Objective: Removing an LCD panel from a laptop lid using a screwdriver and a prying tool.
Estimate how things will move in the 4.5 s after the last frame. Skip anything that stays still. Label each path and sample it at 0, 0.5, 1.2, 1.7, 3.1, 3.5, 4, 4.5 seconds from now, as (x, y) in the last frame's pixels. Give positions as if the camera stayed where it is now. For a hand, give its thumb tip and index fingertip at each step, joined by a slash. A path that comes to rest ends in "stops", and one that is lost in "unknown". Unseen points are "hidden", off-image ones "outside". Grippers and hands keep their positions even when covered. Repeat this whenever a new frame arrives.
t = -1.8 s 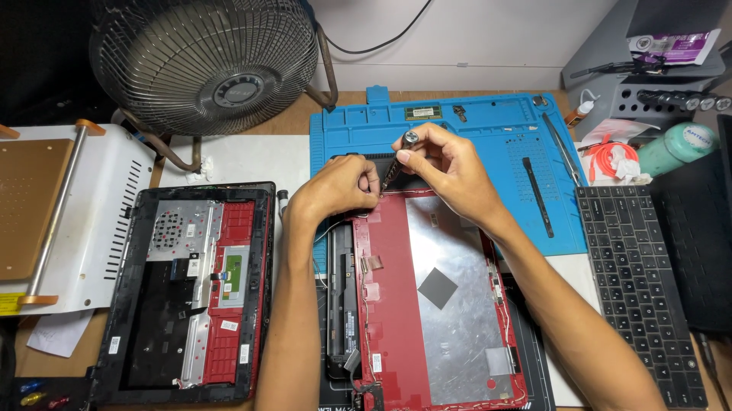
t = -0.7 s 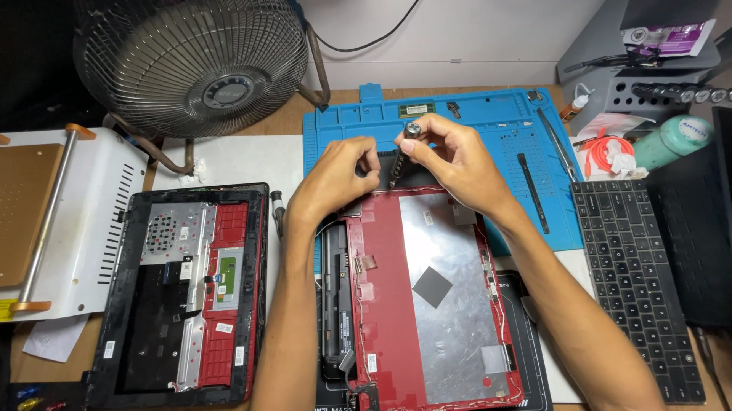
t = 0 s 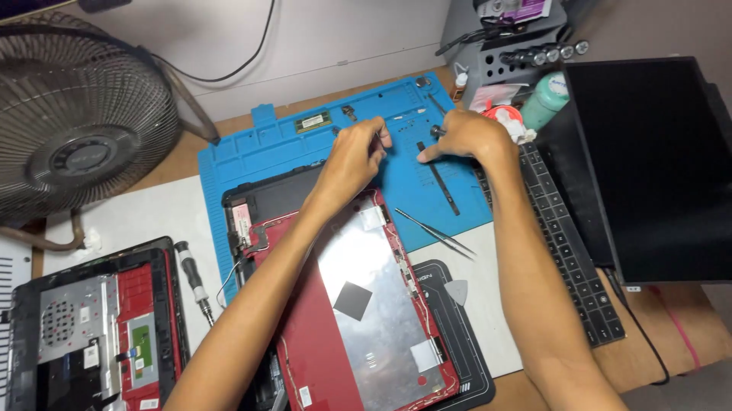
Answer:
dark metal precision screwdriver with silver cap: (441, 134) (455, 135) (458, 110) (426, 115) (239, 225) (242, 220) (241, 218) (237, 224)
black plastic prying tool: (438, 178) (458, 175) stops
left hand: (381, 155)/(386, 149) (401, 149)/(411, 143) (395, 147)/(402, 147) (373, 161)/(379, 148) (263, 234)/(263, 221) (268, 230)/(269, 219) (267, 229)/(269, 215) (263, 228)/(270, 212)
right hand: (424, 162)/(448, 152) (446, 167)/(466, 148) (457, 123)/(460, 123) (431, 128)/(422, 119) (238, 239)/(238, 201) (242, 242)/(239, 203) (244, 233)/(235, 196) (241, 235)/(230, 202)

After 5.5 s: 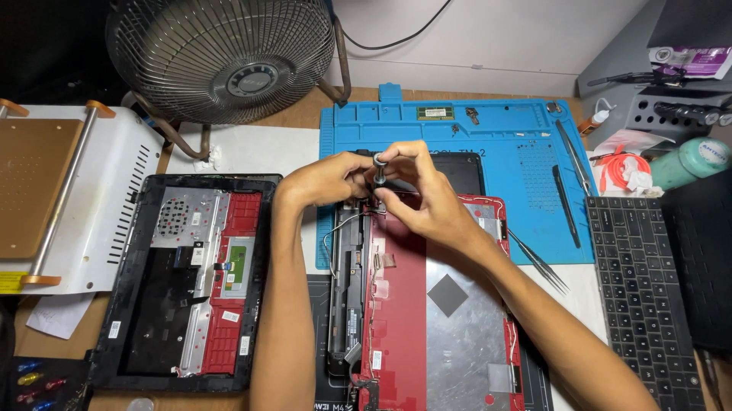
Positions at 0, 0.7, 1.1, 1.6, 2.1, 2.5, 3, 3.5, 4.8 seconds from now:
dark metal precision screwdriver with silver cap: (380, 177) (380, 173) (382, 176) (384, 172) (392, 167) (400, 160) (418, 160) (429, 160) (632, 161)
left hand: (361, 193)/(377, 186) (367, 187)/(381, 177) (371, 200)/(388, 181) (375, 204)/(385, 181) (374, 208)/(380, 184) (381, 202)/(382, 190) (390, 199)/(390, 189) (396, 197)/(396, 190) (516, 159)/(518, 162)
right hand: (377, 191)/(383, 153) (384, 183)/(391, 151) (379, 185)/(388, 151) (381, 185)/(389, 151) (393, 172)/(404, 139) (398, 172)/(417, 129) (408, 175)/(408, 145) (419, 177)/(416, 159) (617, 176)/(618, 173)

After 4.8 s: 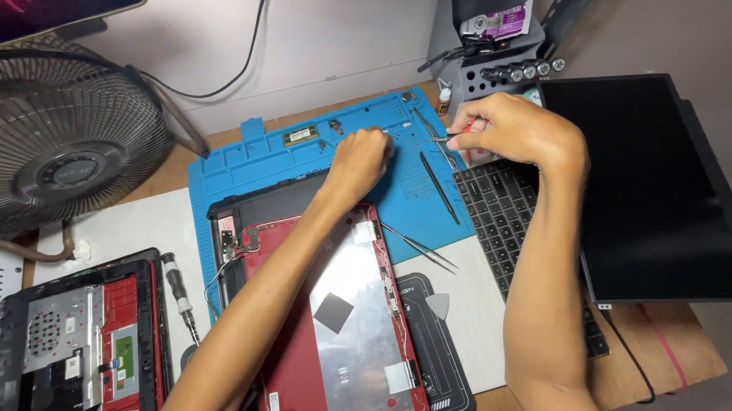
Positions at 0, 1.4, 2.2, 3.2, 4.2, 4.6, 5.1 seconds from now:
dark metal precision screwdriver with silver cap: (457, 136) (448, 136) (445, 137) (444, 136) (441, 136) (436, 137) (415, 138)
left hand: (383, 156)/(386, 159) (378, 162)/(381, 158) (382, 163)/(390, 157) (376, 156)/(380, 153) (382, 159)/(390, 155) (381, 169)/(384, 163) (362, 188)/(360, 175)
right hand: (448, 154)/(453, 149) (438, 150)/(444, 154) (438, 149)/(442, 151) (438, 148)/(443, 149) (437, 151)/(437, 150) (428, 150)/(431, 148) (407, 147)/(410, 144)

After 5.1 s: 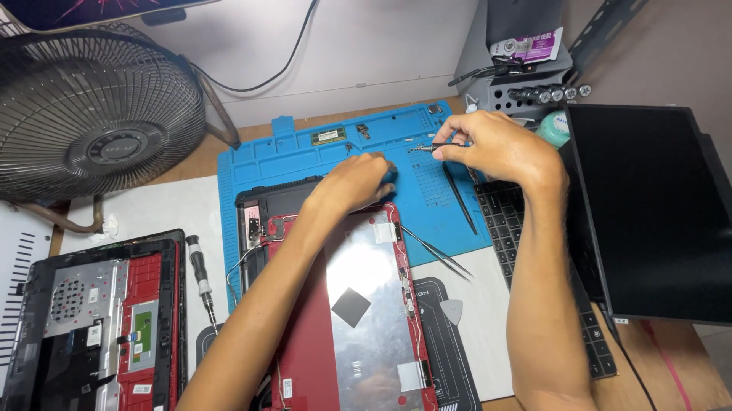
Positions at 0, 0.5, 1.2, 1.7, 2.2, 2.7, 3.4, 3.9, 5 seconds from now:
dark metal precision screwdriver with silver cap: (446, 146) (345, 162) (273, 194) (269, 201) (259, 203) (262, 197) (261, 202) (258, 202) (282, 160)
left hand: (388, 190)/(386, 178) (292, 182)/(300, 171) (270, 225)/(278, 216) (273, 227)/(285, 213) (274, 226)/(284, 213) (290, 230)/(285, 213) (285, 222)/(276, 208) (283, 228)/(285, 207) (276, 206)/(279, 203)
right hand: (438, 154)/(441, 151) (345, 175)/(335, 158) (267, 208)/(257, 193) (264, 215)/(261, 198) (259, 209)/(263, 198) (265, 196)/(266, 186) (261, 204)/(267, 193) (262, 199)/(262, 189) (281, 168)/(302, 123)

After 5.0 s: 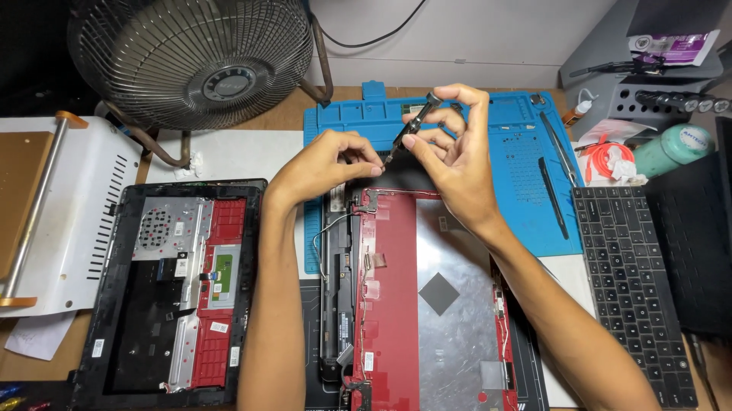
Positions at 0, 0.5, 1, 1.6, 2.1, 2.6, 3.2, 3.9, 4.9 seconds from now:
dark metal precision screwdriver with silver cap: (412, 127) (477, 97) (614, 77) (642, 70) (652, 66) (650, 66) (637, 69) (470, 151) (533, 141)
left hand: (382, 174)/(382, 171) (414, 134)/(405, 140) (482, 166)/(477, 173) (487, 154)/(503, 160) (484, 154)/(499, 160) (488, 154)/(507, 156) (477, 144)/(508, 139) (365, 187)/(360, 172) (435, 184)/(440, 169)
right hand: (409, 135)/(444, 90) (477, 95)/(515, 62) (613, 92)/(611, 45) (642, 81)/(635, 77) (649, 79)/(645, 78) (650, 79)/(643, 72) (640, 86)/(633, 48) (455, 169)/(456, 171) (519, 160)/(526, 157)

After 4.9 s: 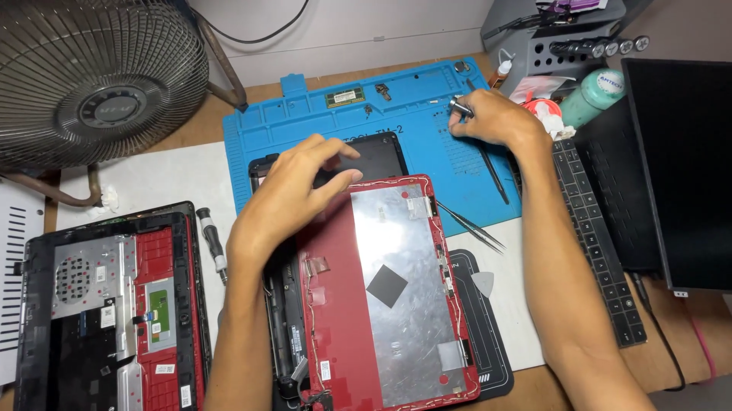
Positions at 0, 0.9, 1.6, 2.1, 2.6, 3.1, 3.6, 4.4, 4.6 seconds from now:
dark metal precision screwdriver with silver cap: (462, 110) (438, 92) (327, 181) (362, 133) (461, 132) (449, 146) (449, 137) (346, 171) (336, 176)
black metal laptop hinge: (290, 207) (290, 207) (290, 204) (315, 164) (456, 176) (457, 188) stops
left hand: (353, 177)/(357, 160) (295, 172)/(290, 161) (277, 191)/(287, 178) (309, 158)/(319, 139) (349, 186)/(355, 163) (376, 201)/(375, 183) (380, 205)/(380, 185) (298, 225)/(284, 220) (293, 227)/(285, 221)
right hand: (452, 131)/(459, 127) (423, 106)/(430, 113) (312, 194)/(313, 193) (331, 149)/(333, 148) (449, 158)/(455, 160) (447, 180)/(444, 173) (444, 164)/(441, 162) (337, 220)/(331, 169) (332, 230)/(326, 174)

